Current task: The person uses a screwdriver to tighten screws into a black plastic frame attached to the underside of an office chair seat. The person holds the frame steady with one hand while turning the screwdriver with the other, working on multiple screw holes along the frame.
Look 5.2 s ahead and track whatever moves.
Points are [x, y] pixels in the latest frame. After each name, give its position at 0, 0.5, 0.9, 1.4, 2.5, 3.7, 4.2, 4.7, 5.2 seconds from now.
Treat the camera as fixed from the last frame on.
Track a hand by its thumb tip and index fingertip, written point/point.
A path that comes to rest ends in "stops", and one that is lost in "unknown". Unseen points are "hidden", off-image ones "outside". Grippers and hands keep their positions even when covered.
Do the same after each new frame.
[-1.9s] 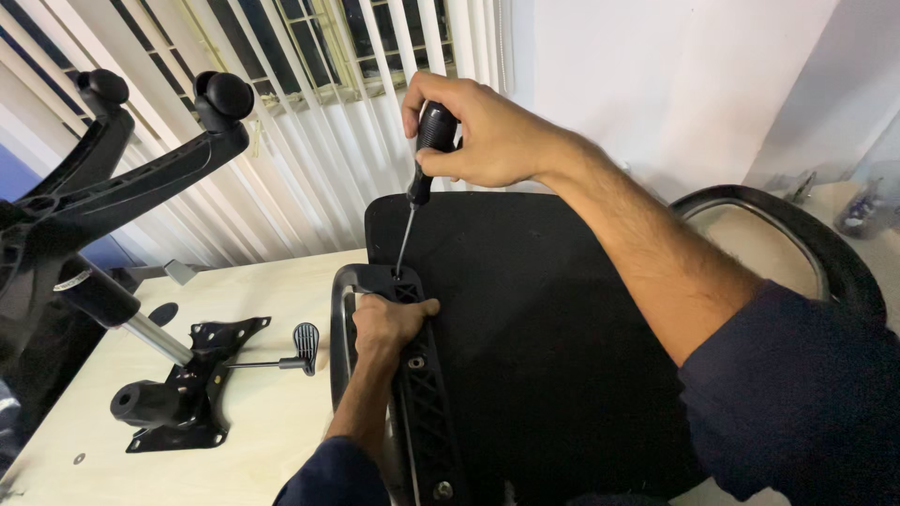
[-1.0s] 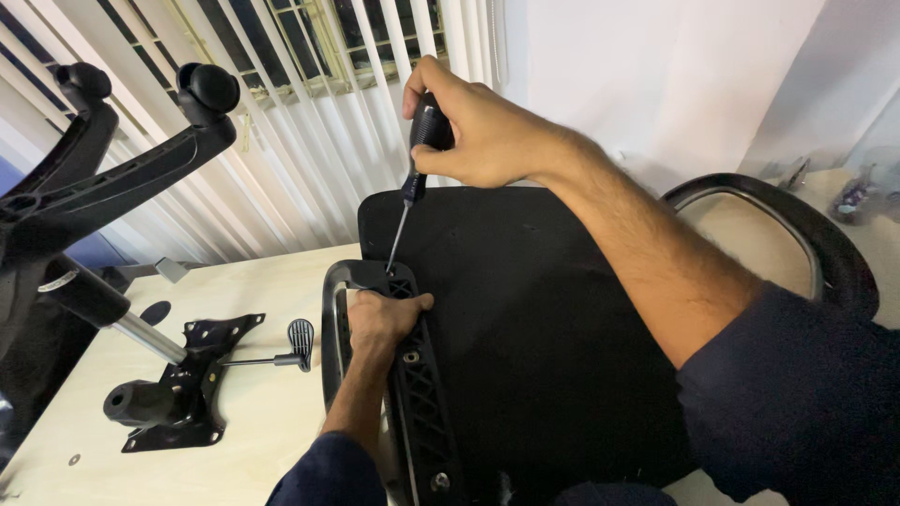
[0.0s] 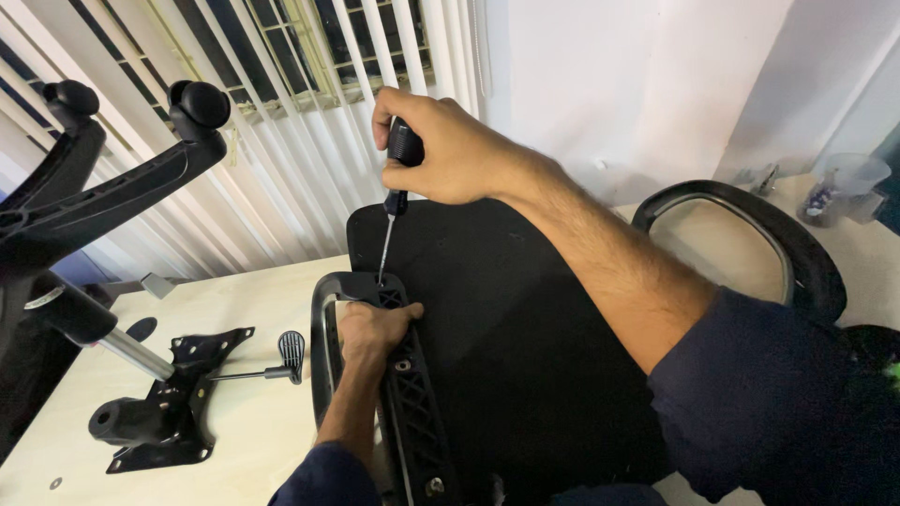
left hand: [419, 309]/[367, 319] [420, 310]/[364, 322] [421, 310]/[365, 317] [419, 311]/[368, 323] [418, 308]/[374, 321] [426, 310]/[366, 322] [432, 304]/[374, 324] [396, 288]/[360, 320] [384, 286]/[354, 316]
right hand: [387, 174]/[385, 144] [371, 165]/[385, 142] [383, 178]/[384, 142] [381, 177]/[385, 144] [372, 159]/[394, 126] [360, 164]/[367, 122] [378, 150]/[437, 136] [407, 155]/[426, 135] [395, 166]/[445, 155]

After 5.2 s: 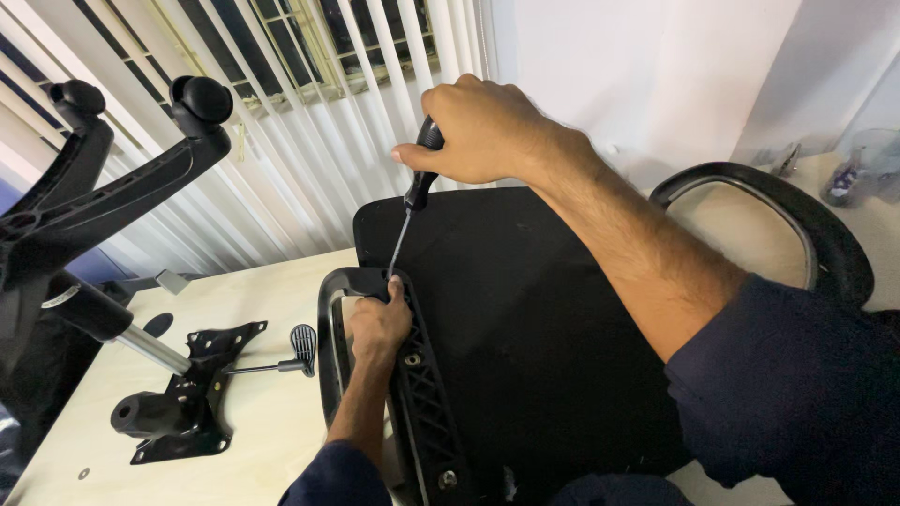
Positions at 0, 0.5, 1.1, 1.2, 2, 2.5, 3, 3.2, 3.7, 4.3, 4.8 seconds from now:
black-handled screwdriver: [416, 194] [408, 194] [400, 192] [401, 193] [407, 196] [395, 204] [409, 192] [412, 193] [395, 193] [390, 189] [379, 192]
left hand: [397, 278]/[368, 309] [409, 280]/[368, 311] [423, 298]/[378, 318] [424, 298]/[378, 320] [423, 298]/[377, 315] [426, 297]/[381, 313] [423, 296]/[386, 318] [422, 297]/[381, 316] [423, 299]/[381, 320] [425, 301]/[389, 319] [428, 299]/[371, 314]
right hand: [405, 157]/[456, 145] [408, 169]/[427, 144] [385, 156]/[397, 133] [398, 167]/[398, 143] [416, 176]/[404, 138] [397, 191]/[375, 139] [411, 155]/[418, 133] [408, 156]/[418, 136] [377, 154]/[393, 134] [367, 140]/[396, 131] [367, 166]/[368, 147]

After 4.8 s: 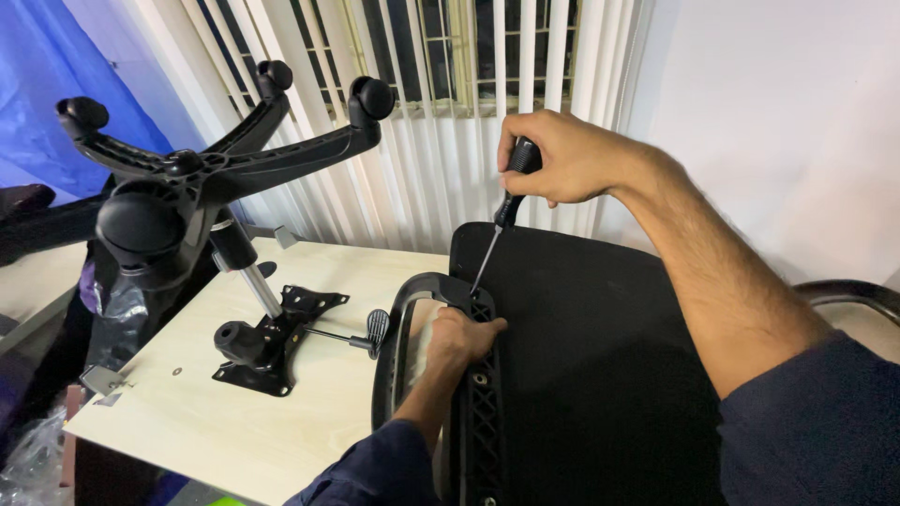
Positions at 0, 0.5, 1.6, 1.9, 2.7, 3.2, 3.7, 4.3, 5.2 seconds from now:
black-handled screwdriver: [506, 211] [497, 208] [517, 213] [519, 217] [515, 218] [514, 211] [528, 195] [522, 190] [515, 190]
left hand: [505, 323]/[446, 319] [500, 322]/[450, 318] [504, 322]/[432, 306] [504, 327]/[433, 307] [500, 323]/[429, 306] [495, 320]/[439, 308] [497, 296]/[464, 294] [500, 297]/[451, 281] [498, 295]/[451, 279]
right hand: [505, 186]/[509, 171] [500, 174]/[513, 138] [514, 179]/[527, 165] [515, 181]/[525, 168] [524, 192]/[531, 176] [521, 186]/[530, 165] [526, 169]/[550, 159] [529, 174]/[539, 161] [520, 182]/[522, 160]

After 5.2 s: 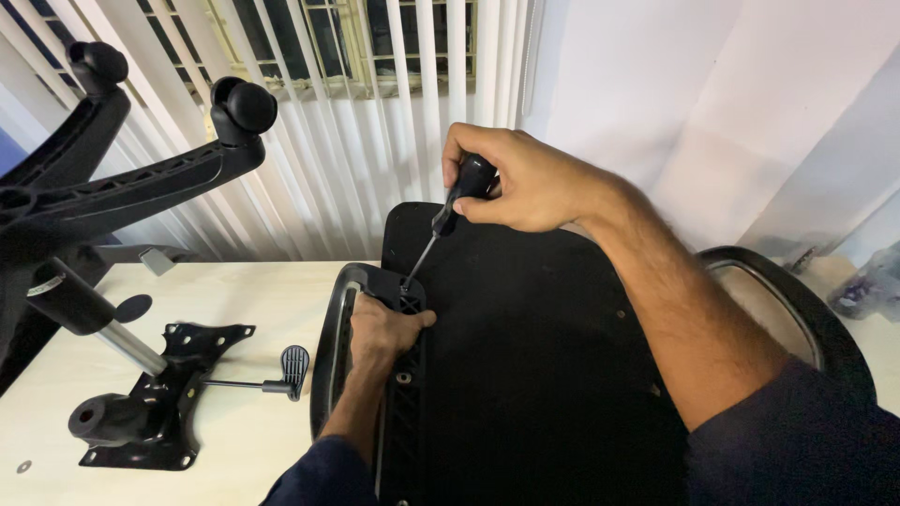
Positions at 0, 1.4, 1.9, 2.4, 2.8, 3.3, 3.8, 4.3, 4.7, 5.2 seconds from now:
black-handled screwdriver: [443, 222] [449, 222] [440, 219] [430, 213] [424, 213] [441, 217] [447, 218] stops
left hand: [434, 316]/[377, 302] [434, 323]/[388, 327] [435, 323]/[394, 337] [440, 326]/[395, 336] [441, 321]/[391, 329] stops
right hand: [447, 212]/[446, 183] [446, 186]/[466, 180] [442, 184]/[458, 179] [433, 190]/[434, 179] [418, 181]/[443, 175] [452, 186]/[454, 182] [453, 185]/[473, 176] [452, 194]/[459, 180] [452, 189]/[474, 170] [459, 190]/[476, 173]

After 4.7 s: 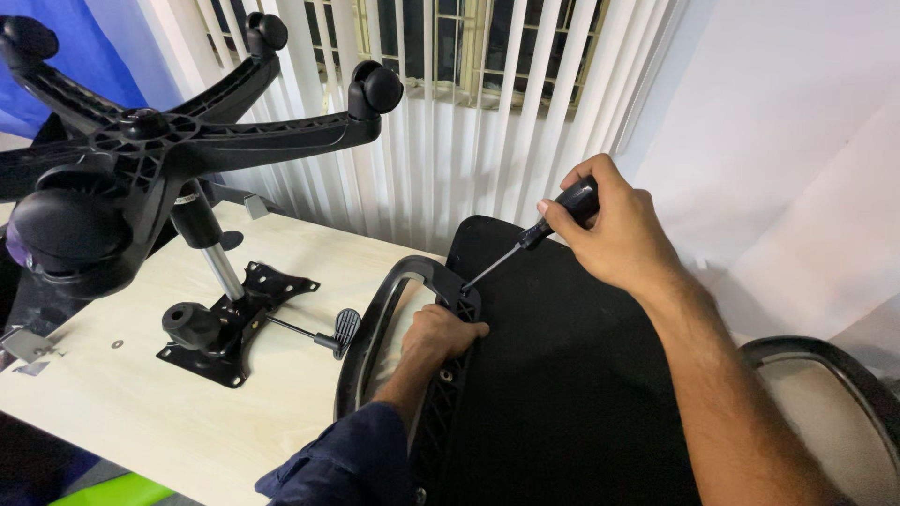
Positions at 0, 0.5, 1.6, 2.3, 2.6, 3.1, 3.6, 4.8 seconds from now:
right hand: [542, 206]/[568, 194] [547, 209]/[568, 197] [551, 199]/[577, 197] [536, 210]/[556, 207] [538, 220]/[547, 209] [532, 213]/[550, 199] [525, 207]/[555, 186] [528, 195]/[560, 165]

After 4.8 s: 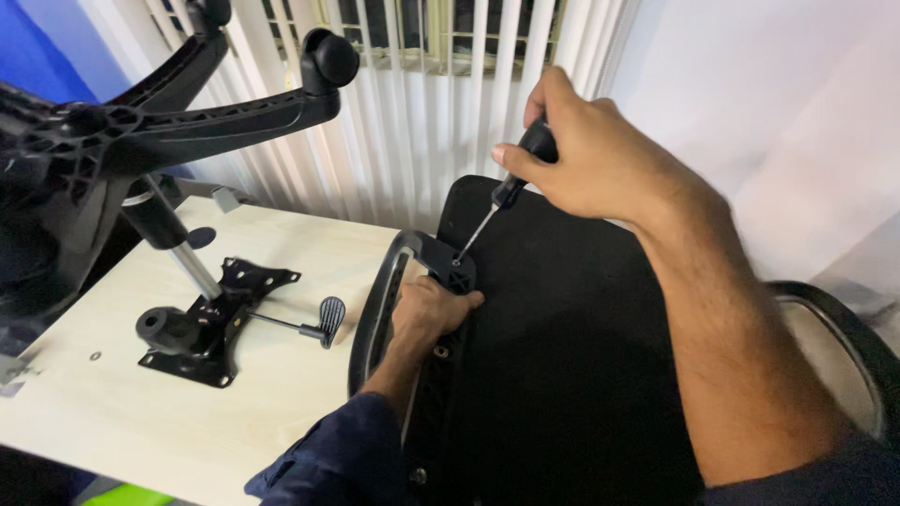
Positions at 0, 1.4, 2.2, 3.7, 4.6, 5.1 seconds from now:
right hand: [503, 156]/[535, 119] [518, 180]/[528, 149] [517, 177]/[526, 147] [506, 175]/[524, 149] [517, 185]/[534, 151] [542, 189]/[559, 154]

